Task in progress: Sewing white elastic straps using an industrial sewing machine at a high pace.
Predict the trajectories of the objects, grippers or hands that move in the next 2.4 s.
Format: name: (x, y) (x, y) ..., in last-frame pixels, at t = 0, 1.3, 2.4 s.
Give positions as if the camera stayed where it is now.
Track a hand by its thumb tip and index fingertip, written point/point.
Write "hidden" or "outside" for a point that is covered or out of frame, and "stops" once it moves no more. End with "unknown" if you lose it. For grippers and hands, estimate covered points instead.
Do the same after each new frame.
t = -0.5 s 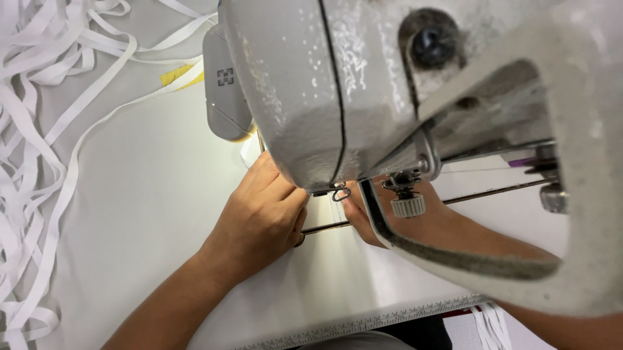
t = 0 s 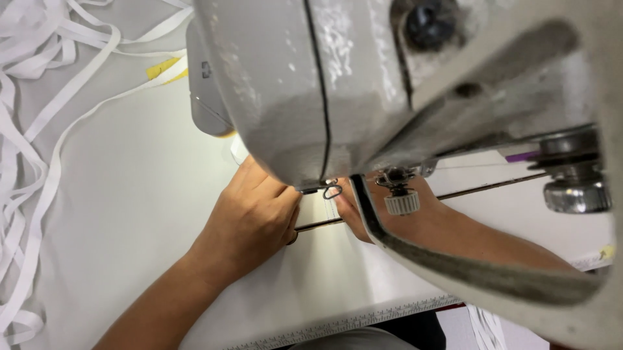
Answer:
white elastic strap: (238, 150) (319, 176) (320, 198)
left hand: (264, 197)/(275, 213) (280, 173)/(293, 187) (300, 190)/(306, 192)
right hand: (338, 194)/(355, 198) (339, 179)/(344, 176) (341, 201)/(320, 181)

